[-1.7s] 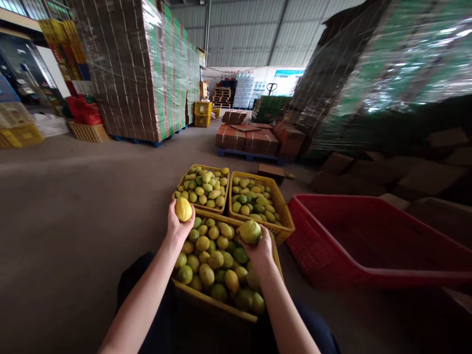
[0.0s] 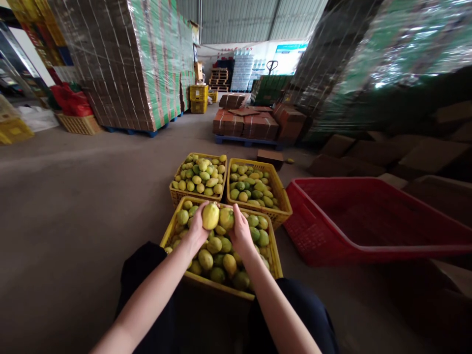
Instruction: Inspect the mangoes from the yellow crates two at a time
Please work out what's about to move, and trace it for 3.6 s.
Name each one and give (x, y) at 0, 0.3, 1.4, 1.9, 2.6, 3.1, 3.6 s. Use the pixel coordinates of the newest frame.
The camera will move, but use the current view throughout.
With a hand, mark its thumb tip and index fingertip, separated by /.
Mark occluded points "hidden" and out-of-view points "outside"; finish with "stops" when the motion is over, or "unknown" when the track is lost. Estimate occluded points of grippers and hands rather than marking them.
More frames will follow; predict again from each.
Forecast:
yellow mango: (210, 215) (212, 218) (214, 211) (219, 206) (211, 207) (213, 211) (214, 213)
yellowish-green mango: (227, 217) (232, 221) (231, 211) (236, 208) (229, 212) (231, 211) (231, 206)
left hand: (207, 200)/(211, 201) (212, 200)/(213, 202) (205, 199)/(210, 198) (210, 195)/(213, 196) (205, 193)/(208, 194) (207, 197)/(215, 194) (209, 198)/(224, 196)
right hand: (236, 203)/(230, 205) (238, 209)/(229, 210) (237, 204)/(236, 205) (228, 202)/(235, 202) (234, 203)/(233, 206) (233, 201)/(233, 203) (224, 204)/(231, 196)

